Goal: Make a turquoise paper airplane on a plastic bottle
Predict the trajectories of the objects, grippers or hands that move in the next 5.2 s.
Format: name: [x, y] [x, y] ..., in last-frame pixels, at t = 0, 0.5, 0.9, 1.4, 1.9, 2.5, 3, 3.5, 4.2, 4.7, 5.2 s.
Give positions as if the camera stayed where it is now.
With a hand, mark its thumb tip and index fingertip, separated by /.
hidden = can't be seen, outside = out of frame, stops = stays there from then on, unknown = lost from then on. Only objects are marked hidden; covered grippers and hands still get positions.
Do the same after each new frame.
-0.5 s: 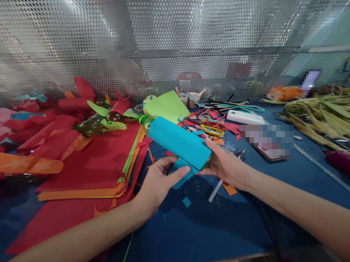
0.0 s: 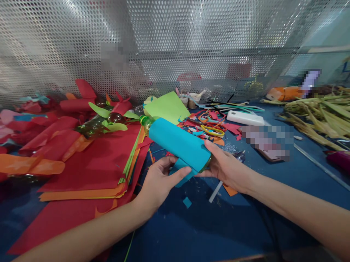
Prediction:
green plastic bottle with turquoise paper wrap and fins: [177, 143] [176, 145] [162, 136] [165, 139] [163, 145] [162, 144] [162, 145] [163, 145] [176, 143] [175, 140] [173, 140]
dark blue hot glue gun: [238, 159] [238, 159] [238, 159] [238, 159] [238, 159] [238, 159] [238, 159] [238, 159] [238, 159] [236, 171] [238, 142]
right hand: [200, 141]/[190, 140] [204, 135]/[189, 139] [201, 145]/[201, 128] [198, 154]/[200, 129] [193, 165]/[197, 134] [191, 166]/[194, 135] [190, 172]/[195, 134] [191, 167]/[194, 136] unknown

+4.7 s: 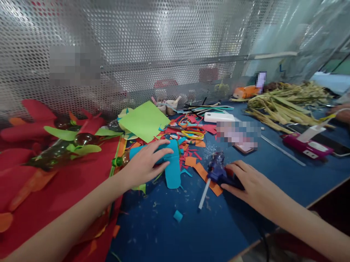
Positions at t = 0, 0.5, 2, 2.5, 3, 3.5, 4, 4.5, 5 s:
dark blue hot glue gun: [219, 172] [203, 149] [201, 159] [193, 158] [190, 163] [196, 164] [197, 164] [194, 165] [198, 165]
left hand: [167, 164]/[175, 156] [165, 160]/[170, 160] [168, 159]/[171, 162] [166, 159]/[166, 159] [167, 160]/[168, 157] [167, 159]/[168, 155] [167, 160]/[168, 153] stops
right hand: [222, 182]/[223, 173] [211, 152]/[207, 166] [198, 168]/[213, 185] [192, 167]/[198, 175] [190, 170]/[205, 184] [194, 170]/[194, 168] [196, 171]/[198, 174] [192, 172]/[196, 175] [196, 172]/[198, 173]

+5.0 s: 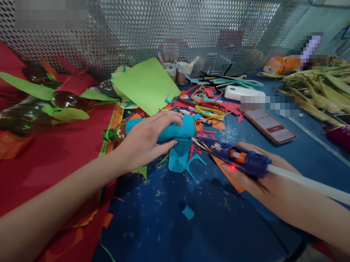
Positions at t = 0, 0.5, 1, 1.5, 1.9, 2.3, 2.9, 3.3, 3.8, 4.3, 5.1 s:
dark blue hot glue gun: [238, 157] [238, 157] [225, 153] [236, 154] [241, 154] [247, 153] [240, 137] [235, 153] [232, 160] stops
right hand: [229, 165]/[225, 164] [227, 165]/[222, 164] [221, 164]/[215, 162] [229, 166]/[222, 162] [236, 162]/[228, 168] [238, 162]/[247, 178] [245, 145]/[242, 142] [246, 162]/[243, 149] [191, 144]/[195, 133] [191, 139]/[196, 134] [188, 142]/[192, 115]

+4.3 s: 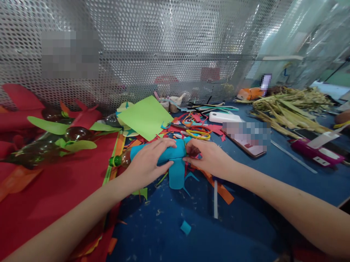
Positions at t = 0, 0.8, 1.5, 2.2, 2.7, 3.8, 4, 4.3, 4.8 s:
green plastic bottle with turquoise paper wrap and fins: [159, 152] [157, 153] [155, 153] [166, 137] [167, 137] [174, 156] [177, 181] [172, 170] [172, 170]
left hand: [172, 160]/[175, 149] [173, 160]/[177, 148] [144, 169]/[149, 136] [148, 146]/[150, 110] [146, 143]/[152, 113] [166, 170]/[166, 144] [161, 147]/[171, 172] [167, 142]/[165, 138] [163, 143]/[157, 133]
right hand: [185, 159]/[188, 155] [182, 162]/[184, 140] [185, 160]/[185, 135] [191, 154]/[196, 121] [213, 125]/[195, 121] [205, 135]/[197, 122] [204, 142]/[192, 132] [205, 142]/[193, 128] [202, 147]/[191, 127]

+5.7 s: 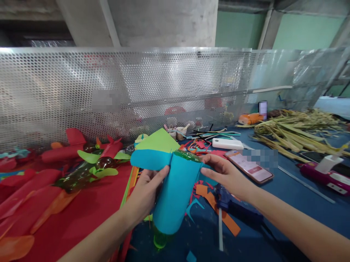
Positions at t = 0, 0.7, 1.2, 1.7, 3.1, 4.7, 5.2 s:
green plastic bottle with turquoise paper wrap and fins: [176, 195] [175, 196] [171, 189] [177, 185] [182, 189] [168, 180] [168, 180]
left hand: [169, 164]/[164, 169] [170, 165]/[174, 164] [169, 163]/[166, 158] [169, 165]/[166, 157] [153, 177]/[162, 164] unknown
right hand: [201, 170]/[203, 168] [201, 170]/[204, 167] [205, 150]/[197, 157] [183, 205]/[179, 178] [199, 175]/[189, 173] [211, 164]/[208, 166] [209, 165]/[207, 166]

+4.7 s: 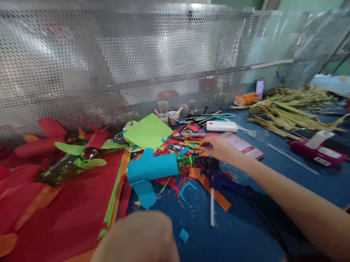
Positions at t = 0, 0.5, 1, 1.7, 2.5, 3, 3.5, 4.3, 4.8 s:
lime green paper sheet: [149, 132] [149, 132] [149, 132] [149, 133] [156, 134] [200, 116] [167, 186] [168, 206] [169, 202]
right hand: [202, 147]/[199, 150] [200, 149]/[198, 150] [200, 151]/[197, 151] [198, 152]/[196, 152] [181, 184]/[180, 139] [218, 122]/[209, 119] [192, 214]/[187, 209] [199, 225]/[199, 230] [195, 210]/[192, 208]

